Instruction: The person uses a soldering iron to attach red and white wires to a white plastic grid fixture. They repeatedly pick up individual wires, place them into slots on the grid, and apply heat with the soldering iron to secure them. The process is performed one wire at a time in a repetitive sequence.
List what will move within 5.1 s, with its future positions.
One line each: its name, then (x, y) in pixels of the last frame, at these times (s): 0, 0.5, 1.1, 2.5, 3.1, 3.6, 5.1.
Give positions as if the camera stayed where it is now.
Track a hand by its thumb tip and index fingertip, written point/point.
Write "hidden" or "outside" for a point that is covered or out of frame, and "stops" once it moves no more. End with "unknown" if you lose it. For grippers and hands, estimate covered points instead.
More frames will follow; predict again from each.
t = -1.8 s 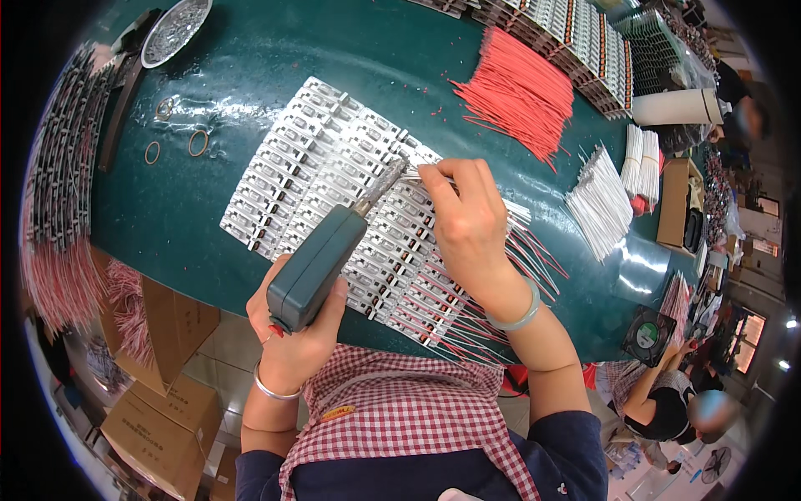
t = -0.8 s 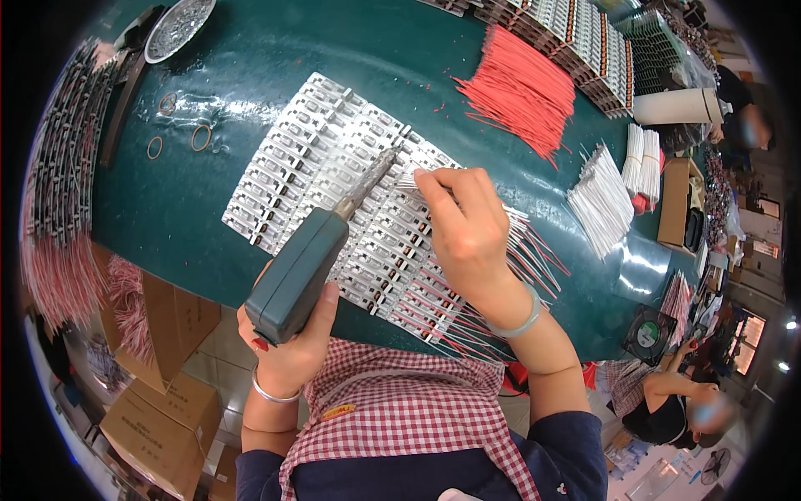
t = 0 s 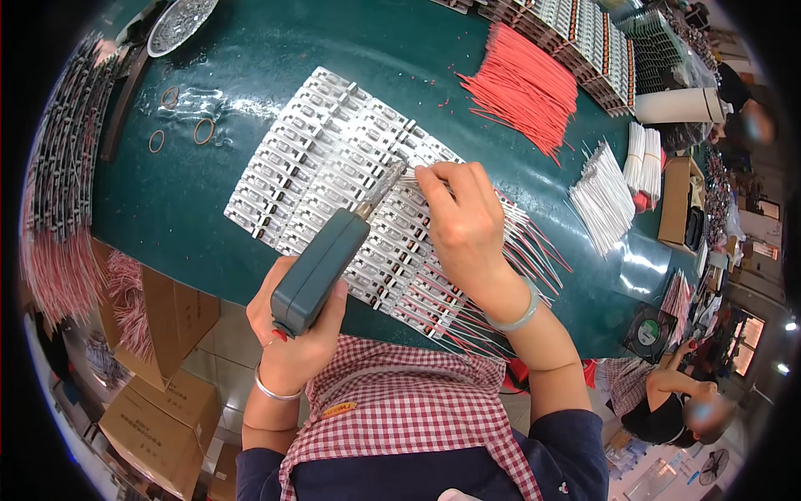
dark green soldering gun: (325, 261) (311, 267) (310, 275) (304, 289) (315, 287) (295, 293) (309, 294)
small bunch of white wires: (414, 178) (413, 176) (407, 189) (402, 199) (400, 198) (399, 200) (393, 207)
left hand: (339, 283)/(326, 268) (332, 290)/(319, 269) (331, 297)/(315, 277) (324, 308)/(307, 287) (328, 307)/(315, 294) (321, 313)/(302, 292) (325, 314)/(311, 297)
right hand: (433, 197)/(426, 169) (432, 195)/(427, 169) (430, 212)/(421, 180) (423, 219)/(414, 191) (418, 218)/(412, 194) (422, 224)/(414, 196) (414, 228)/(408, 203)

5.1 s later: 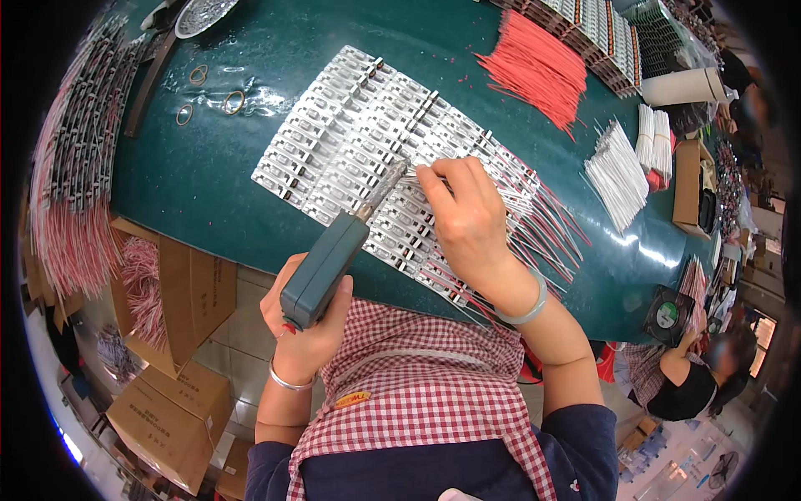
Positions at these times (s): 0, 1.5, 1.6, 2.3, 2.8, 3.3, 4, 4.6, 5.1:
dark green soldering gun: (329, 261) (318, 274) (319, 273) (308, 282) (328, 273) (312, 281) (309, 286) (327, 282) (319, 287)
small bunch of white wires: (414, 175) (410, 186) (410, 186) (411, 186) (411, 186) (410, 185) (405, 197) stops
left hand: (344, 282)/(331, 263) (339, 292)/(325, 276) (339, 291)/(326, 277) (333, 298)/(319, 279) (339, 291)/(333, 277) (332, 296)/(322, 281) (331, 302)/(319, 285) (338, 297)/(329, 284) (336, 303)/(326, 286)

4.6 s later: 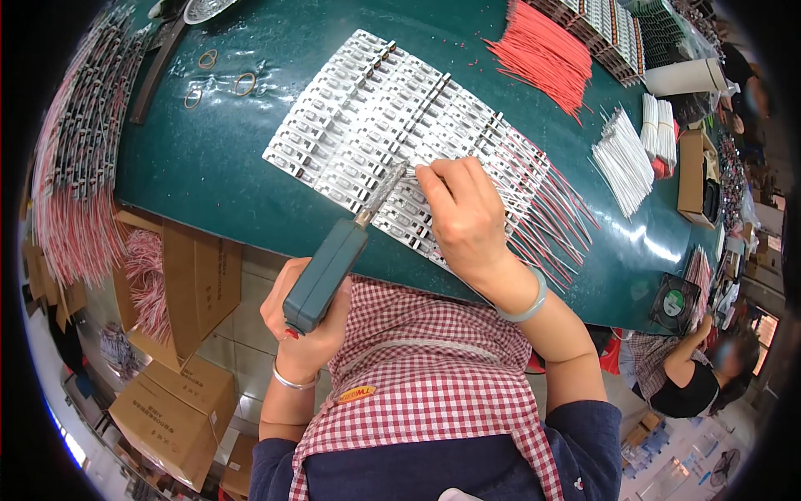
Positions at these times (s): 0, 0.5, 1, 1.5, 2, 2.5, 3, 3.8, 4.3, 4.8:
dark green soldering gun: (330, 264) (322, 269) (317, 267) (265, 253) (311, 274) (328, 276) (315, 277) (327, 269) (316, 277) (316, 282)
left hand: (342, 280)/(333, 265) (340, 286)/(330, 267) (338, 283)/(326, 265) (295, 297)/(282, 244) (340, 299)/(324, 276) (346, 294)/(335, 277) (342, 294)/(328, 276) (345, 288)/(334, 275) (340, 293)/(328, 278) (342, 300)/(328, 283)

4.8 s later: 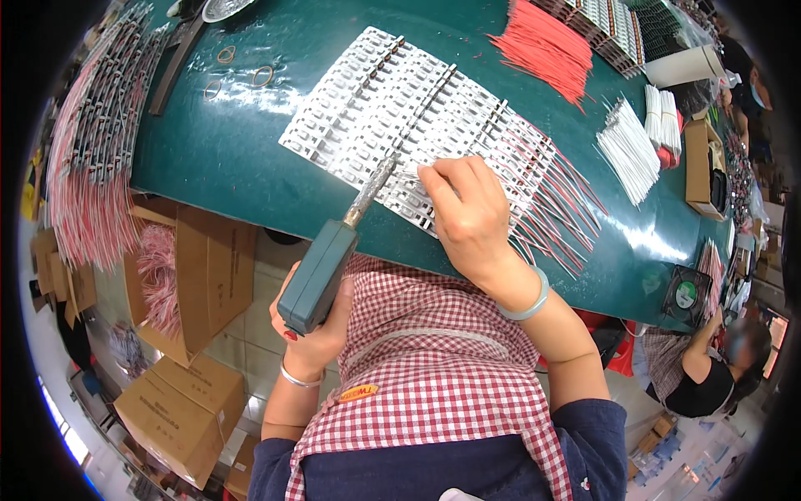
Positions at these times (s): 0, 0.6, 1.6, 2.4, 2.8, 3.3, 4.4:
dark green soldering gun: (323, 267) (330, 269) (317, 281) (316, 286) (307, 291) (317, 292) (306, 301)
small bunch of white wires: (416, 174) (411, 179) (407, 188) (407, 188) (406, 190) (403, 197) (398, 209)
left hand: (348, 286)/(335, 268) (349, 288)/(336, 270) (342, 296)/(327, 278) (339, 298)/(326, 283) (334, 305)/(317, 285) (339, 307)/(325, 290) (330, 315)/(315, 298)
right hand: (435, 194)/(428, 169) (431, 198)/(424, 175) (429, 209)/(417, 182) (427, 206)/(418, 182) (424, 211)/(415, 184) (423, 215)/(412, 190) (418, 223)/(408, 200)

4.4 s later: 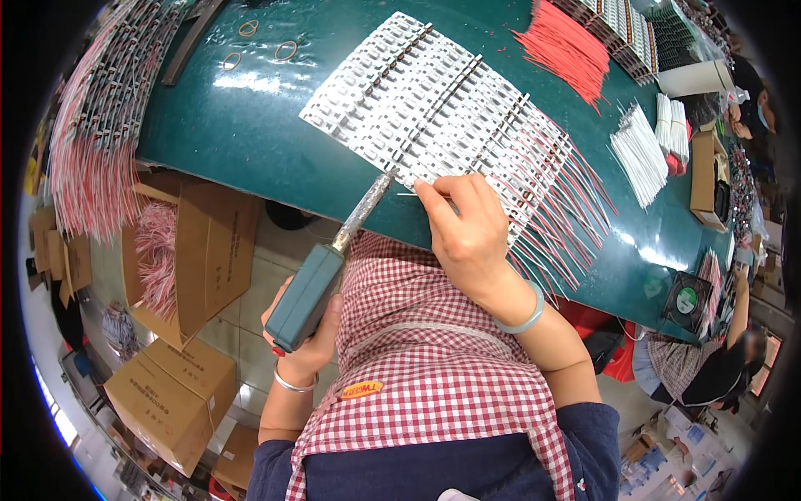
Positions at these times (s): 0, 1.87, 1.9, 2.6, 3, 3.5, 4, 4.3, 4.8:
dark green soldering gun: (310, 286) (278, 266) (276, 265) (282, 217) (287, 198) (286, 173) (279, 173) (271, 180) (285, 180)
white plastic grid panel: (432, 132) (432, 132) (432, 132) (441, 137) (463, 156) (460, 156) (459, 149) stops
small bunch of white wires: (414, 194) (576, 90) (591, 102) hidden hidden hidden hidden hidden hidden
left hand: (334, 302)/(320, 284) (313, 280)/(286, 252) (310, 280)/(282, 251) (333, 237)/(307, 204) (337, 220)/(309, 182) (335, 187)/(308, 156) (323, 188)/(299, 158) (319, 194)/(290, 165) (337, 197)/(293, 158)
right hand: (433, 210)/(425, 185) (583, 97)/(580, 91) (595, 107)/(593, 100) (461, 217)/(466, 191) (495, 247)/(499, 220) (520, 222)/(523, 190) (557, 105)/(561, 83) (542, 69)/(539, 62) (561, 64)/(555, 52)

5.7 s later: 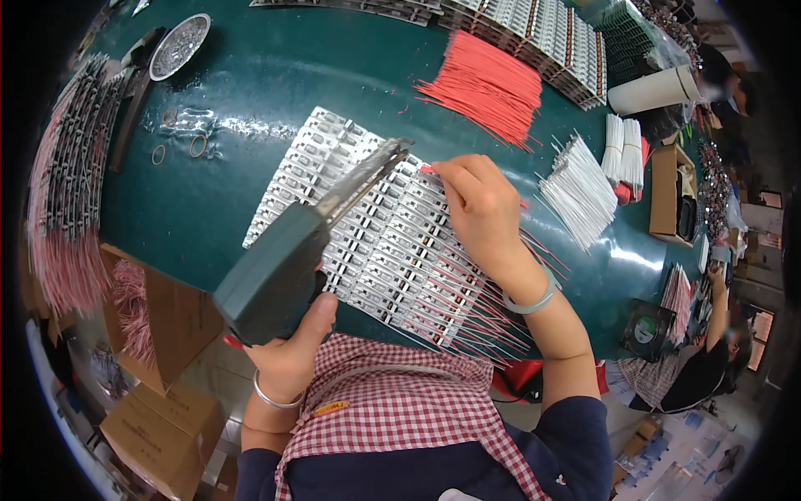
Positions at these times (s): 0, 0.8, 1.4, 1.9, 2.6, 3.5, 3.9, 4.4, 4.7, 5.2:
dark green soldering gun: (283, 266) (345, 243) (336, 249) (329, 255) (339, 255) (317, 269) (331, 267) (321, 275) (319, 279) (327, 280)
small bunch of red wires: (432, 172) (428, 175) (426, 174) (433, 174) (420, 183) (418, 189) (415, 193) (413, 193) (415, 194) (408, 203)
left hand: (323, 299)/(299, 258) (364, 269)/(352, 256) (360, 275)/(348, 259) (351, 283)/(338, 270) (355, 281)/(343, 263) (344, 293)/(330, 278) (349, 292)/(334, 276) (344, 298)/(332, 281) (343, 302)/(331, 288) (343, 303)/(333, 288)
right hand: (449, 183)/(441, 170) (444, 194)/(439, 171) (443, 196)/(440, 172) (447, 195)/(445, 170) (437, 203)/(432, 181) (435, 207)/(432, 185) (431, 213)/(427, 189) (428, 211)/(426, 190) (430, 212)/(426, 190) (425, 220)/(421, 199)

